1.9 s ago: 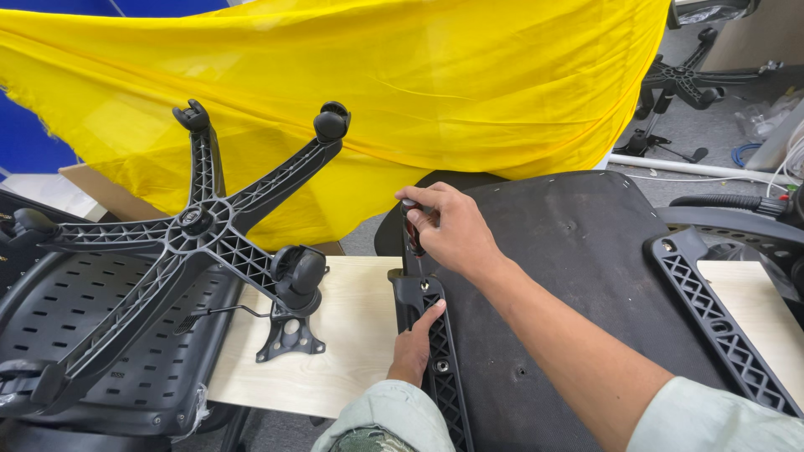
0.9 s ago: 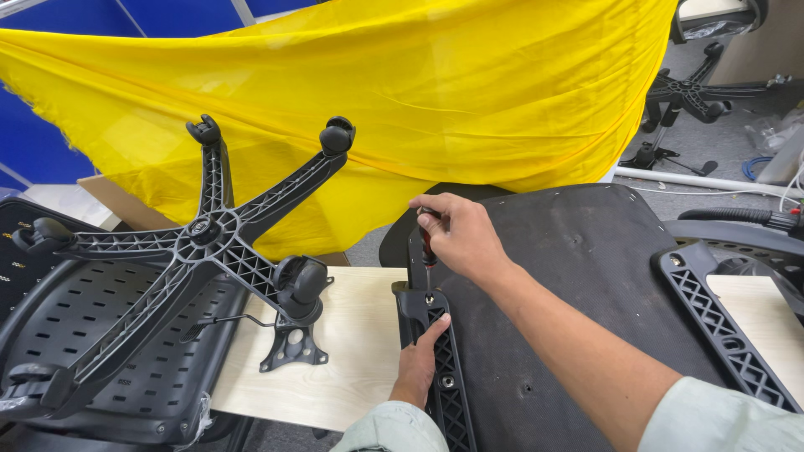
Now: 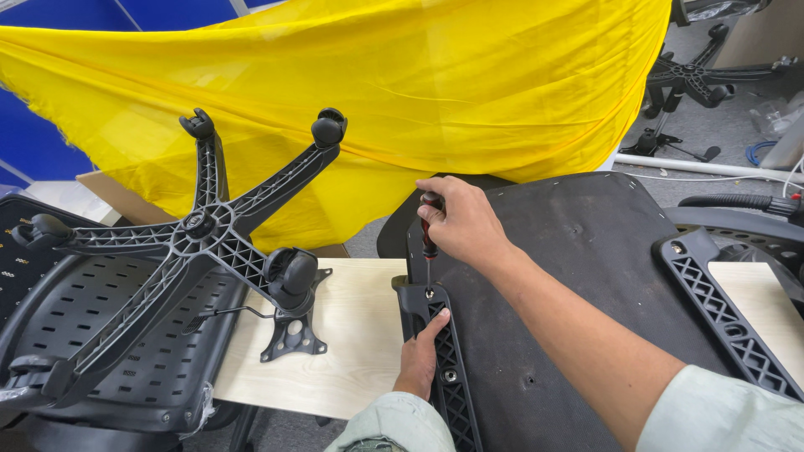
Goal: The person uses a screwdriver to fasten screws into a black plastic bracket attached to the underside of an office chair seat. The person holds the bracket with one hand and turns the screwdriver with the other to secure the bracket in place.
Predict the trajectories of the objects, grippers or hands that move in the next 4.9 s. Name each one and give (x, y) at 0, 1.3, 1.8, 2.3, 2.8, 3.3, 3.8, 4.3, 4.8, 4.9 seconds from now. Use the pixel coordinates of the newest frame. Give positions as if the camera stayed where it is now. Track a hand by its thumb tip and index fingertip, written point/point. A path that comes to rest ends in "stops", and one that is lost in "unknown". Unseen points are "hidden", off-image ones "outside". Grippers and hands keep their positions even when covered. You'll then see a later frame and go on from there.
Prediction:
right hand: (423, 211)/(418, 187) (437, 230)/(441, 218) (430, 249)/(435, 239) (440, 256)/(420, 253) (429, 252)/(438, 248) (423, 234)/(450, 240) (433, 254)/(432, 244) (428, 246)/(441, 238) (423, 249)/(412, 241) (408, 245)/(410, 231)

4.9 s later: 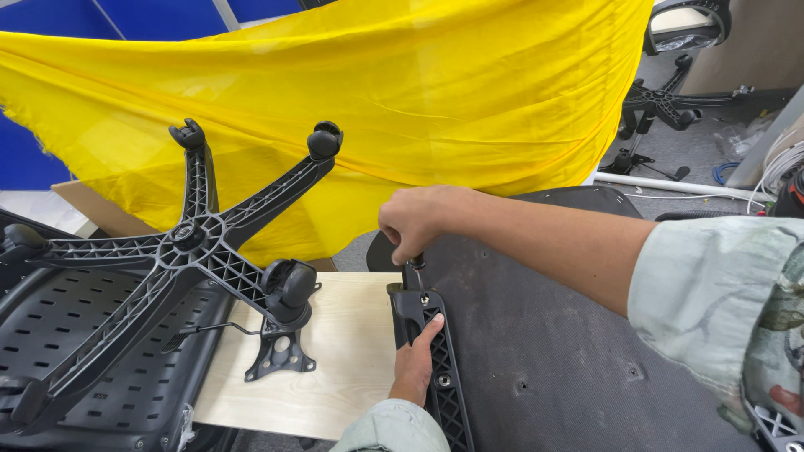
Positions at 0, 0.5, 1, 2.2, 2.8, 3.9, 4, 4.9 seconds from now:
screwdriver with dark red and black handle: (417, 260) (418, 250) (421, 250) (434, 251) (435, 247) (425, 258) (427, 257) (429, 249)
left hand: (440, 319)/(430, 342) (444, 316)/(428, 337) (443, 316)/(435, 335) (411, 305)/(412, 337) unknown
right hand: (404, 255)/(405, 242) (394, 236)/(403, 214) (415, 207)/(413, 211) (416, 231)/(422, 216) (428, 231)/(430, 195) (405, 229)/(411, 206) (407, 228)/(413, 203) (421, 220)/(421, 199)

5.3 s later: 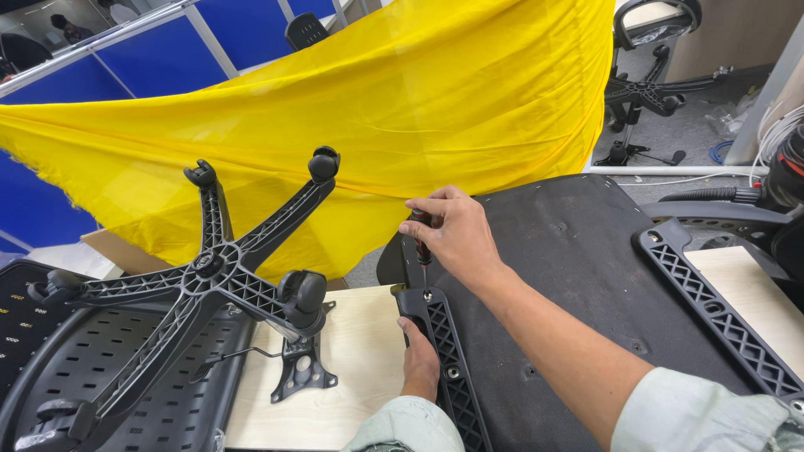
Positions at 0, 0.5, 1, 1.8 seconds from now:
left hand: (400, 319)/(420, 346) (410, 312)/(424, 347) (445, 314)/(431, 343) (413, 308)/(421, 347)
right hand: (403, 230)/(410, 204) (396, 242)/(390, 224) (404, 241)/(395, 222) (410, 226)/(408, 213)

